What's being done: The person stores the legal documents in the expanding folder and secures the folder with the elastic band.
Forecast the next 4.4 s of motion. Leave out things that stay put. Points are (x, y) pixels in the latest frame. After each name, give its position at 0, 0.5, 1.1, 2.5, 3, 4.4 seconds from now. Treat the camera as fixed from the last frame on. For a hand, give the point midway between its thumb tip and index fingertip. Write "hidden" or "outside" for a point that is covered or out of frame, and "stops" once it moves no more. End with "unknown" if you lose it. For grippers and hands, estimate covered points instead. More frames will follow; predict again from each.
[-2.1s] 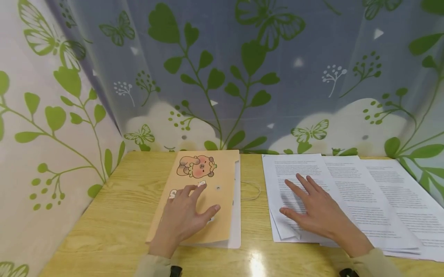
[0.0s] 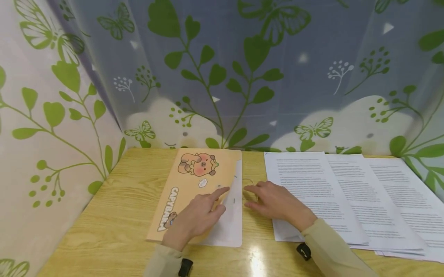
left hand: (226, 193) (225, 195) (226, 197) (201, 180) (197, 179) (194, 178)
right hand: (245, 194) (240, 194) (240, 195) (241, 194) (246, 190) (327, 186)

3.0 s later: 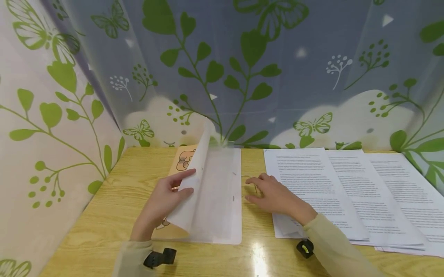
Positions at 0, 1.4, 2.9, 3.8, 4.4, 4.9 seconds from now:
right hand: (245, 188) (326, 183) (327, 193) (325, 192) (326, 190) (334, 183)

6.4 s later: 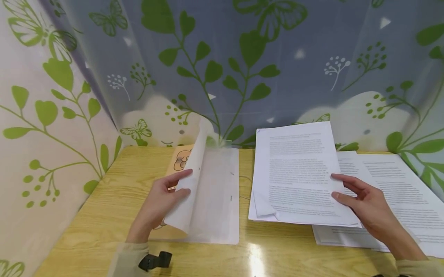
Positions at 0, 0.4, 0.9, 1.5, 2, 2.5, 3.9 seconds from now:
stapled set of printed white pages: (300, 173) (292, 172) (279, 172) (266, 173) (256, 174) (248, 175) (240, 177)
right hand: (325, 182) (319, 178) (306, 179) (294, 179) (284, 178) (276, 179) (268, 178)

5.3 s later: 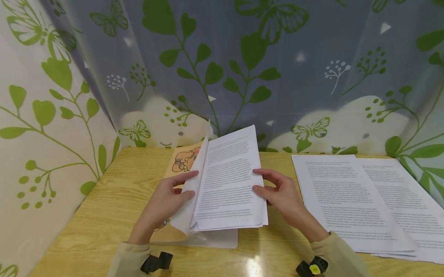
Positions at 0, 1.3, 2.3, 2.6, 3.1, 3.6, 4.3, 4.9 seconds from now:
stapled set of printed white pages: (225, 181) (217, 183) (210, 184) (209, 184) (207, 186) (207, 185) (206, 184) (203, 182)
right hand: (252, 178) (239, 180) (225, 181) (222, 181) (216, 183) (218, 182) (224, 180) (257, 177)

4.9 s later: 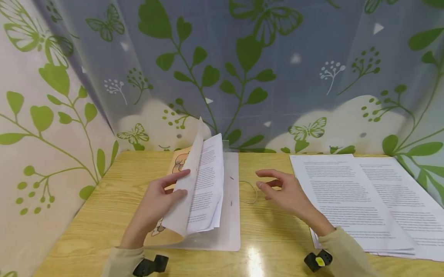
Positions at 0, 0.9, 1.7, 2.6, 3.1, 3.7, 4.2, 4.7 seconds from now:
right hand: (255, 178) (290, 179) (325, 183) (356, 191) (358, 195) stops

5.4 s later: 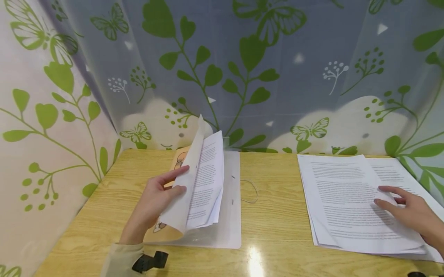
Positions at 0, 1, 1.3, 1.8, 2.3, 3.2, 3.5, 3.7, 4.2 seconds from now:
stapled set of printed white pages: (351, 202) (345, 198) (343, 194) (339, 189) (335, 187) (318, 184) (312, 185) (308, 187) (299, 189)
right hand: (370, 189) (368, 193) (368, 193) (365, 192) (361, 190) (344, 188) (338, 188) (335, 188) (326, 189)

